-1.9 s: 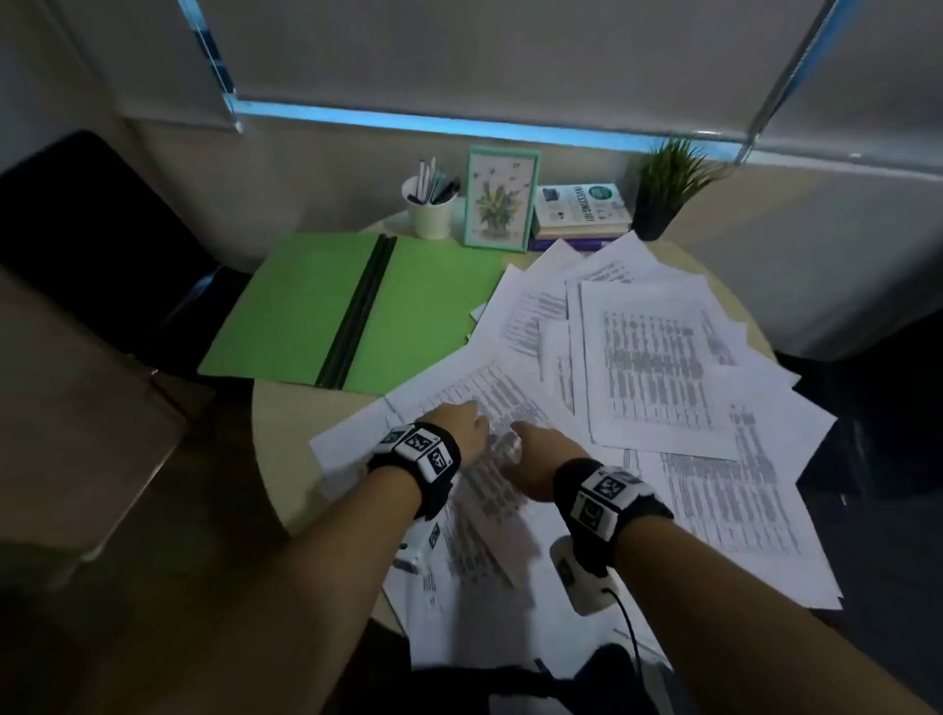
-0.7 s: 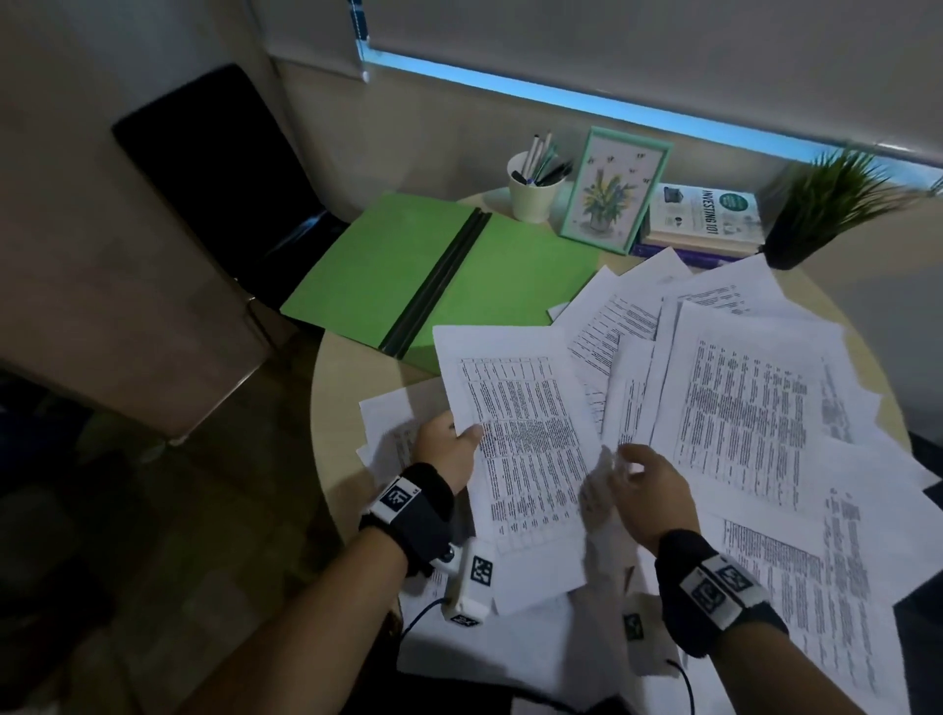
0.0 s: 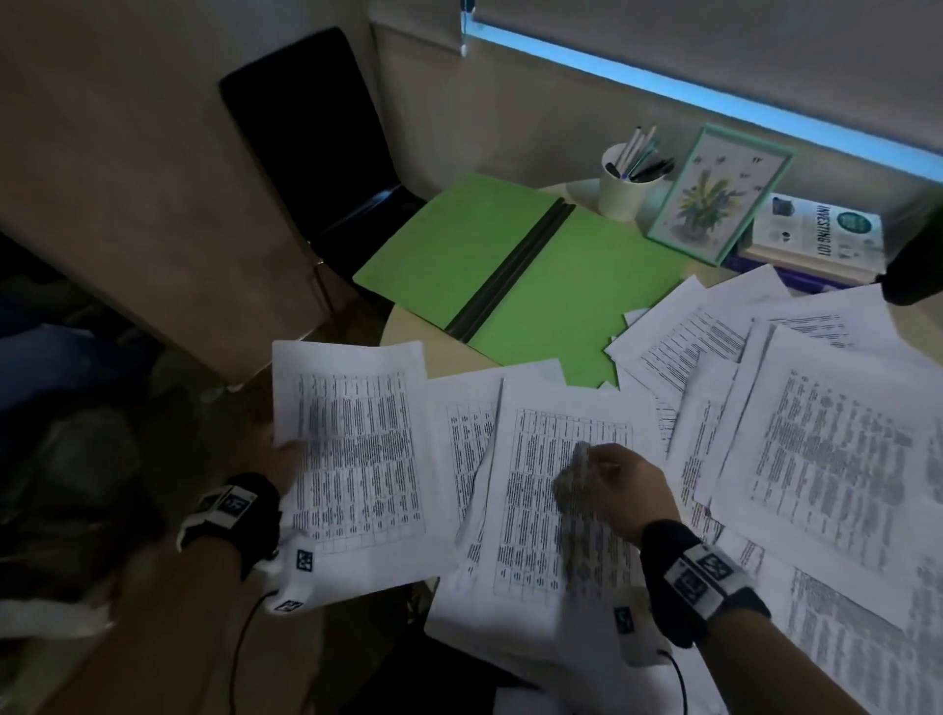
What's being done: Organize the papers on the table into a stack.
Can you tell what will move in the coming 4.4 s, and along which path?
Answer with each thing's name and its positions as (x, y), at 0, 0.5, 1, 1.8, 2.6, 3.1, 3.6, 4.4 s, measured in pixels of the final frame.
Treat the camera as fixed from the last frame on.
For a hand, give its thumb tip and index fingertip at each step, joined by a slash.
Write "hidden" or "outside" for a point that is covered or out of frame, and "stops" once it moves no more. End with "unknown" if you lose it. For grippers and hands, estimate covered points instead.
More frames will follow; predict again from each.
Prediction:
stack of printed papers: (361, 464) (390, 457) (392, 456) (366, 459) (398, 449) (389, 441) (374, 460) (402, 448)
printed paper sheets: (560, 501) (567, 503) (622, 455) (501, 408) hidden hidden hidden hidden
printed paper sheets: (469, 427) (469, 427) (469, 427) (469, 427) (469, 427) (469, 427) (490, 485) (597, 416)
left hand: (308, 435)/(299, 430) (336, 439)/(323, 431) (335, 436)/(321, 429) (348, 421)/(338, 426) (362, 468)/(348, 456) (375, 472)/(349, 458) (330, 476)/(287, 469) (358, 460)/(326, 440)
right hand: (588, 470)/(587, 457) (586, 494)/(675, 466) (659, 424)/(679, 414) (534, 364)/(538, 348) (469, 376)/(498, 370) (445, 423)/(448, 441) (532, 442)/(581, 393) (678, 371)/(669, 372)

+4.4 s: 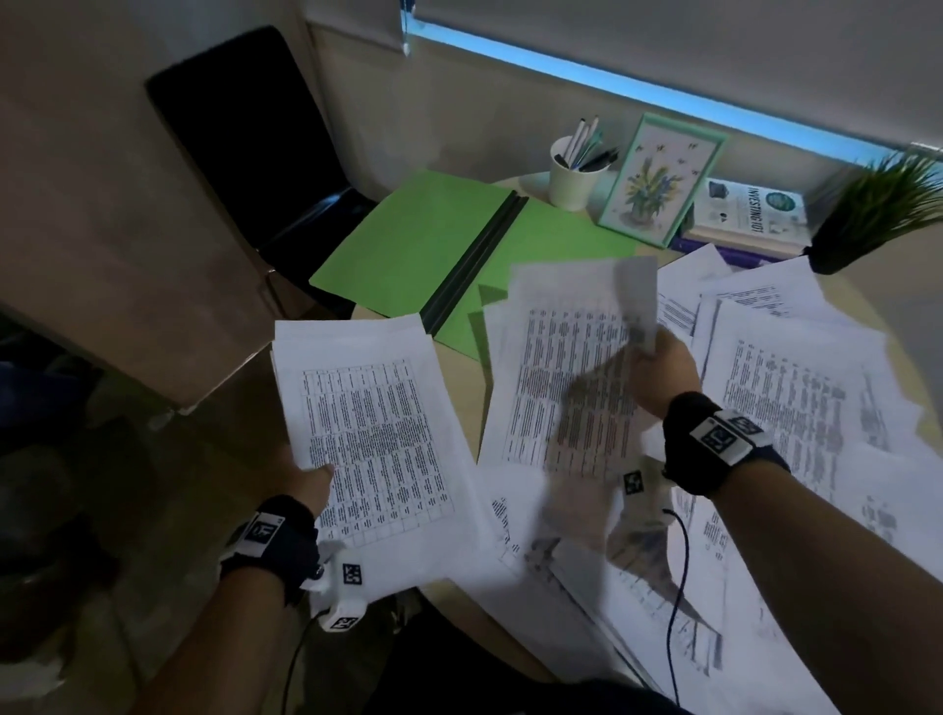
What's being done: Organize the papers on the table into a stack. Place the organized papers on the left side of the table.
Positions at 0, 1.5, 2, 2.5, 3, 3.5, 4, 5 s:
stack of printed papers: (376, 450) (397, 452) (374, 311) (381, 304) (403, 334) (390, 399) (403, 407) (460, 386)
left hand: (330, 466)/(294, 448) (369, 436)/(338, 446) (329, 352)/(298, 335) (335, 304)/(302, 275) (340, 324)/(316, 301) (333, 337)/(328, 328) (378, 378)/(375, 353) (666, 427)/(630, 387)
right hand: (641, 345)/(632, 348) (447, 390)/(439, 392) (435, 325)/(441, 311) (462, 303)/(469, 266) (477, 334)/(484, 309) (462, 344)/(472, 342) (477, 370)/(493, 356) (852, 500)/(914, 508)

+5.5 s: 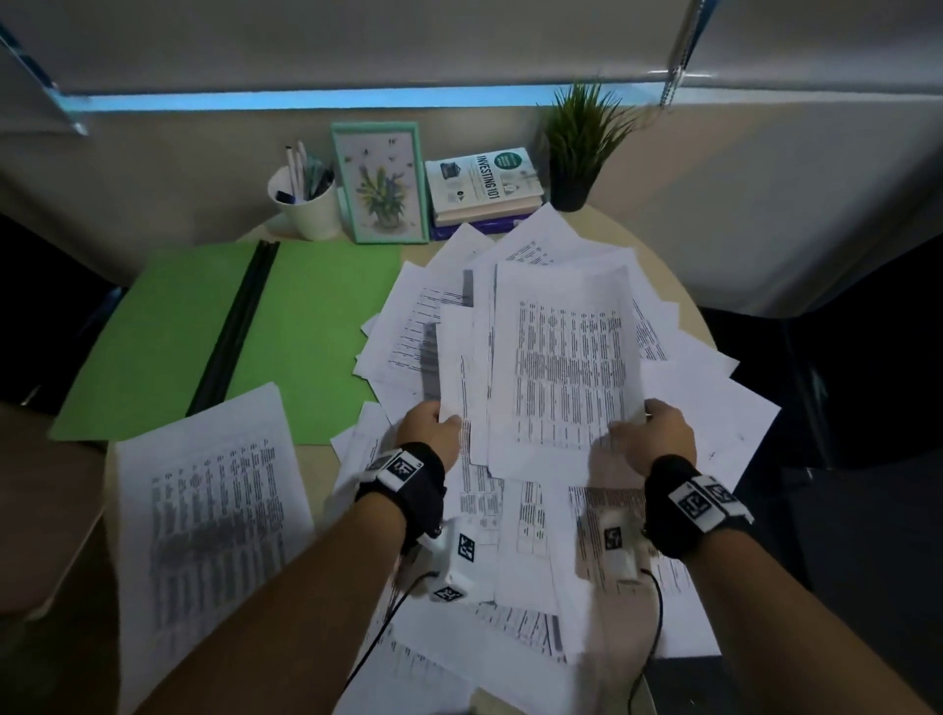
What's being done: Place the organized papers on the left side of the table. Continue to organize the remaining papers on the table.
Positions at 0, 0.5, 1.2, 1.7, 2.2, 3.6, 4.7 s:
printed paper sheets: (464, 398) (346, 348) (436, 431) (338, 493) (184, 568) hidden hidden
printed paper sheets: hidden hidden (562, 349) (562, 349) (562, 349) (562, 349) (544, 371)
left hand: (452, 413)/(452, 414) (257, 338)/(265, 338) (356, 389)/(330, 397) (273, 473)/(265, 459) (127, 586)/(112, 565) (369, 479)/(358, 446) (495, 446)/(465, 410)
right hand: (614, 423)/(638, 408) (635, 433)/(626, 414) (522, 448)/(499, 427) (385, 458)/(403, 433) (269, 510)/(256, 498) (460, 455)/(482, 437) (647, 508)/(723, 476)

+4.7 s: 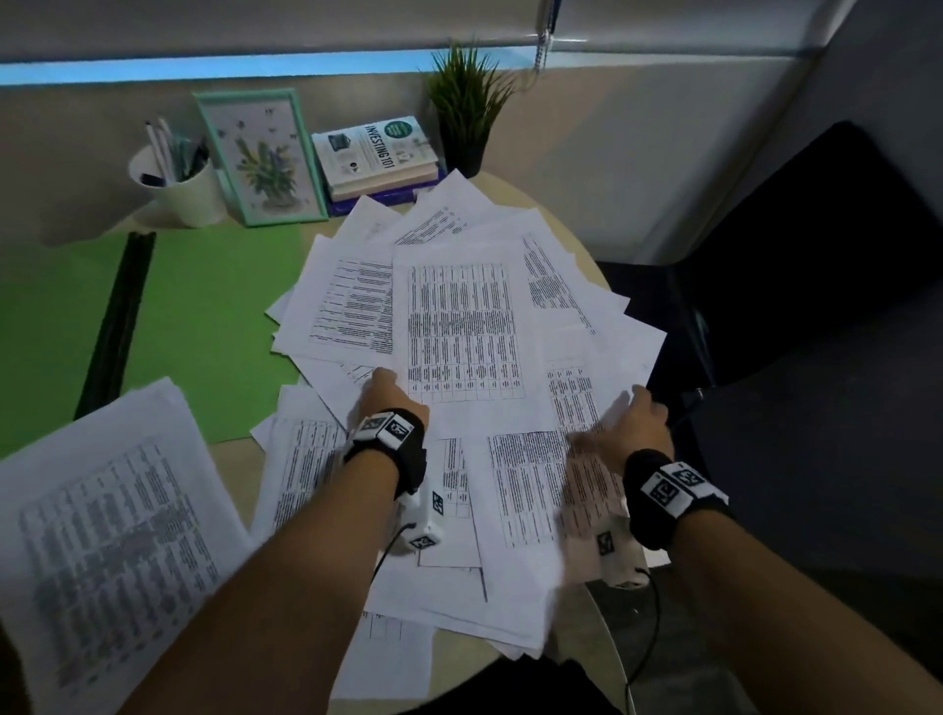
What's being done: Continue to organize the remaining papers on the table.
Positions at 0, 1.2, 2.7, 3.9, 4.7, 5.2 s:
printed paper sheets: (464, 336) (453, 376) (472, 383) (433, 330) (425, 251) (415, 303)
left hand: (424, 409)/(390, 380) (409, 435)/(390, 433) (439, 430)/(383, 435) (361, 315)/(352, 275) (303, 341)/(288, 315) (304, 334)/(294, 327)
right hand: (567, 438)/(627, 399) (580, 419)/(596, 415) (506, 401)/(510, 409) (541, 334)/(500, 359) (486, 297)/(483, 270) (455, 331)/(456, 303)

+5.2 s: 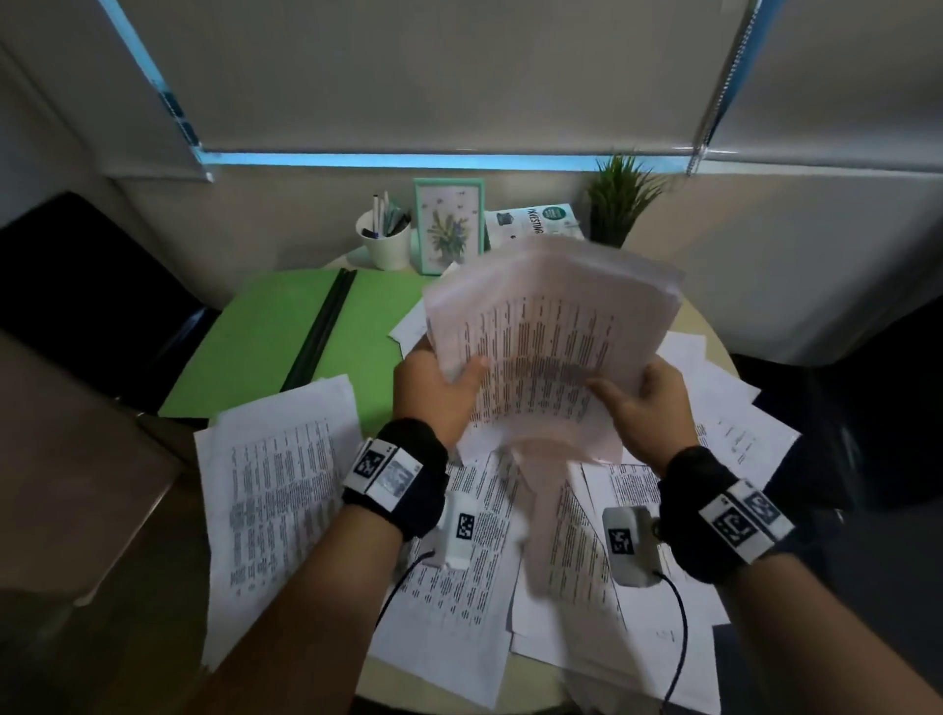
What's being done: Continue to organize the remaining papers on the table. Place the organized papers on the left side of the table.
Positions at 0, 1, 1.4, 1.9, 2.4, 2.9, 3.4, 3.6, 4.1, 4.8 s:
stack of printed papers: (280, 494) (280, 494) (280, 494) (266, 508) (279, 514) (268, 508) stops
printed paper sheets: (545, 354) (449, 337) (298, 457) hidden hidden hidden hidden hidden hidden hidden
printed paper sheet: (445, 328) (445, 328) (445, 328) (445, 328) (445, 328) (445, 328) (489, 322) (491, 324) (509, 344) (517, 377)
printed paper sheets: hidden (611, 364) (611, 364) (611, 364) (611, 364) (611, 364) (611, 364) (610, 372) (599, 342) (652, 249)
left hand: (477, 353)/(470, 347) (396, 361)/(372, 336) (232, 481)/(214, 426) (221, 497)/(177, 486) (231, 490)/(180, 470) (342, 413)/(305, 382) (521, 383)/(509, 347) (564, 420)/(551, 369) (545, 474)/(529, 475) (548, 484)/(537, 429)
right hand: (590, 374)/(594, 352) (506, 340)/(521, 309) (356, 424)/(364, 388) (319, 436)/(350, 433) (298, 433)/(337, 416) (416, 410)/(428, 391) (614, 394)/(644, 383) (614, 422)/(660, 412) (648, 393)/(652, 398) (738, 295)/(745, 299)

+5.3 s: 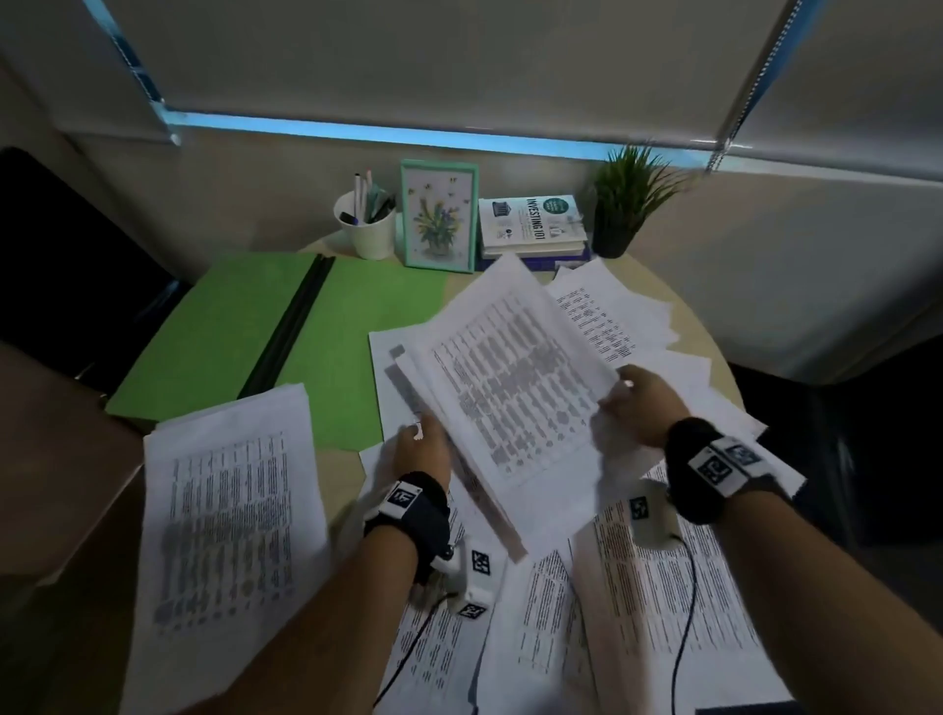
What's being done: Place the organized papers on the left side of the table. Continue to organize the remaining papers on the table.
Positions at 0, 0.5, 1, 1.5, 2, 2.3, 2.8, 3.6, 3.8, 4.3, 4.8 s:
stack of printed papers: (228, 531) (228, 531) (228, 531) (228, 531) (256, 522) (255, 527) (249, 528) (223, 514) stops
printed paper sheets: (516, 395) (492, 413) (490, 403) (344, 430) hidden hidden hidden hidden hidden hidden hidden
printed paper sheets: (435, 619) (435, 619) (435, 619) (435, 619) (435, 619) (435, 619) (435, 619) (435, 619) (445, 552) (445, 501) (436, 395)
left hand: (423, 409)/(422, 429) (459, 404)/(456, 422) (425, 398)/(411, 392) (259, 435)/(251, 421) (155, 551)/(151, 540) (158, 545)/(128, 533) (169, 534)/(118, 512) (415, 529)/(359, 466) (421, 523)/(367, 467) (421, 463)/(414, 464) (391, 393)/(365, 388)
right hand: (606, 402)/(606, 390) (556, 412)/(585, 387) (543, 427)/(566, 395) (383, 441)/(404, 433) (304, 515)/(321, 484) (300, 470)/(317, 470) (272, 467)/(308, 452) (637, 553)/(686, 539) (654, 567)/(748, 543) (648, 548)/(733, 537) (611, 545)/(707, 512)

